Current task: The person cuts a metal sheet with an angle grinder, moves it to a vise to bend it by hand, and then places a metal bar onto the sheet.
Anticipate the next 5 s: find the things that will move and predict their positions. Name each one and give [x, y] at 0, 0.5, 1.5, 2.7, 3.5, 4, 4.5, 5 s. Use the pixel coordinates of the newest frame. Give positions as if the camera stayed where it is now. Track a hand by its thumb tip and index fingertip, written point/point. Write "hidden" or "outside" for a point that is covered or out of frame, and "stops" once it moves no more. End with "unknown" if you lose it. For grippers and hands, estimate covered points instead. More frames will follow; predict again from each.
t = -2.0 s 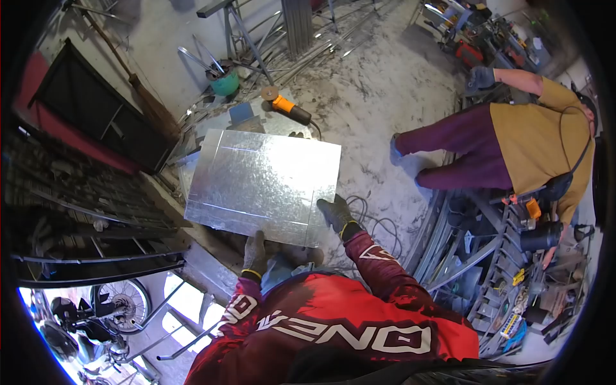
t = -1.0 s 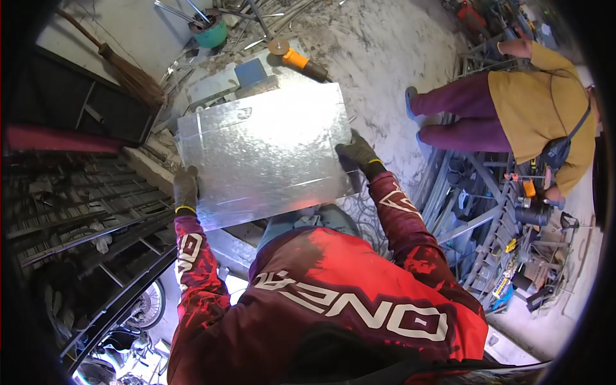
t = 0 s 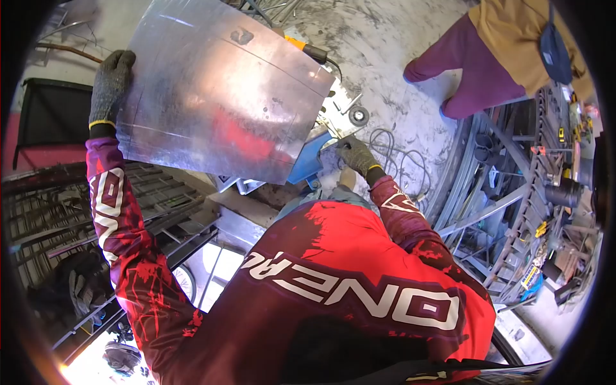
galvanized metal sheet: [226, 91] [223, 86] [249, 95] [257, 111] [225, 104] [202, 184] [201, 206] [212, 207]
left hand: [130, 53]/[129, 60] [148, 7]/[147, 13] [169, 38]/[159, 47] [147, 119]/[139, 55] [129, 109]/[112, 120] [136, 144]/[114, 150] [130, 171]/[110, 166] [142, 164]/[114, 149]
right hand: [336, 152]/[339, 144] [344, 158]/[346, 152] [348, 121]/[359, 90] [332, 105]/[334, 91] [331, 47]/[324, 28] outside [180, 115]/[150, 80] [180, 126]/[155, 89]

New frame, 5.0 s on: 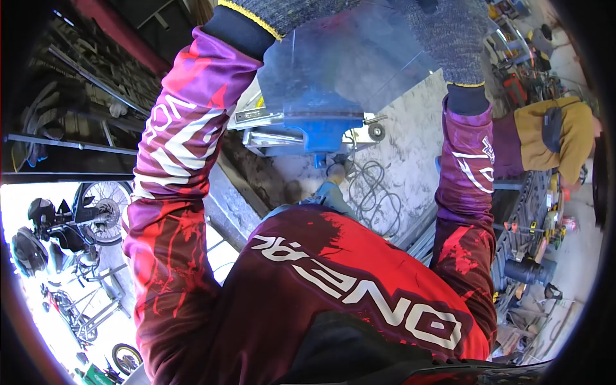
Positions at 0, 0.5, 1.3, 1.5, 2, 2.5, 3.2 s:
galvanized metal sheet: [342, 53] [333, 44] stops
left hand: outside [227, 92]/[231, 90] [265, 134]/[268, 131] [266, 137]/[269, 134] stops

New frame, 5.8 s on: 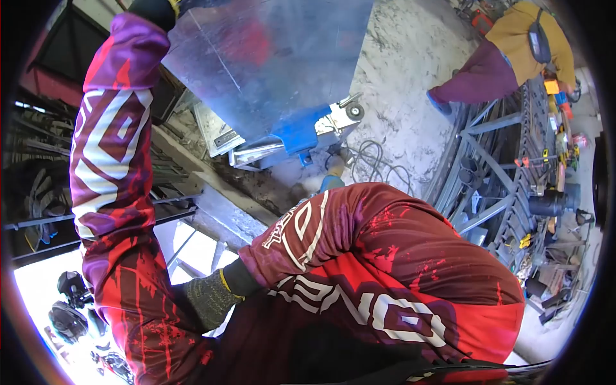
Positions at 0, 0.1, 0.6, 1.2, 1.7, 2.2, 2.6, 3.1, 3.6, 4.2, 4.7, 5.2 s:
galvanized metal sheet: hidden [278, 53] [279, 55] [279, 53] [279, 50] [277, 46] [277, 52] [274, 49] [274, 46] [275, 36] [274, 36] [279, 36]

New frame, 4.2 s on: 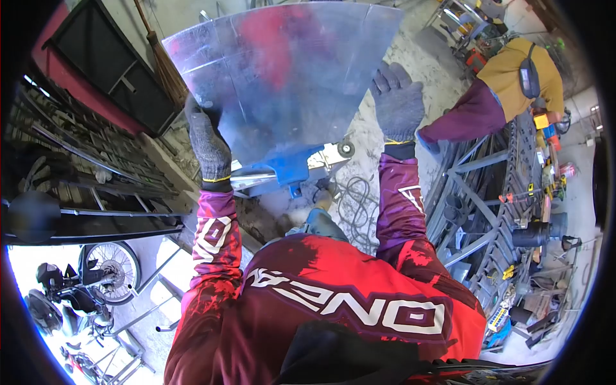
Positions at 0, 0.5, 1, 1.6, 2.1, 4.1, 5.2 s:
left hand: [200, 109]/[199, 88] [162, 131]/[189, 92] [251, 94]/[199, 89] [242, 100]/[203, 92] [242, 102]/[203, 93] unknown
right hand: [421, 83]/[396, 64] [426, 82]/[392, 61] [333, 80]/[391, 61] [335, 82]/[390, 62] stops

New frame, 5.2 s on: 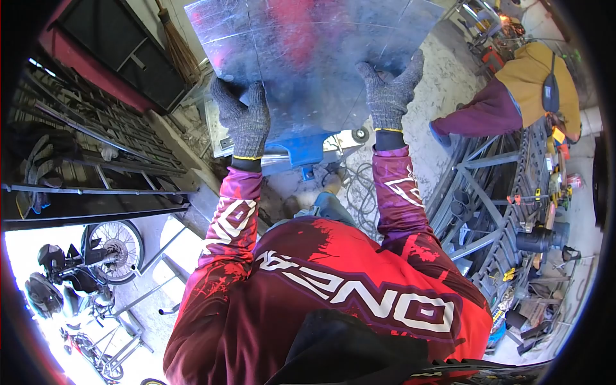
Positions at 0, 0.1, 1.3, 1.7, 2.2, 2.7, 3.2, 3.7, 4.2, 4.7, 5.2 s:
left hand: [260, 84]/[221, 71] [260, 84]/[221, 71] [253, 86]/[224, 75] [253, 86]/[225, 75] [262, 87]/[227, 75] [263, 87]/[227, 75] [262, 85]/[230, 76] [256, 84]/[234, 67] [257, 86]/[248, 89] [260, 86]/[251, 88] [260, 86]/[247, 92]
right hand: [361, 68]/[418, 54] [360, 68]/[418, 54] [359, 69]/[419, 55] [359, 70]/[419, 56] [360, 68]/[421, 56] [359, 68]/[419, 55] [360, 67]/[420, 55] [376, 64]/[395, 45] [378, 66]/[394, 59] stops

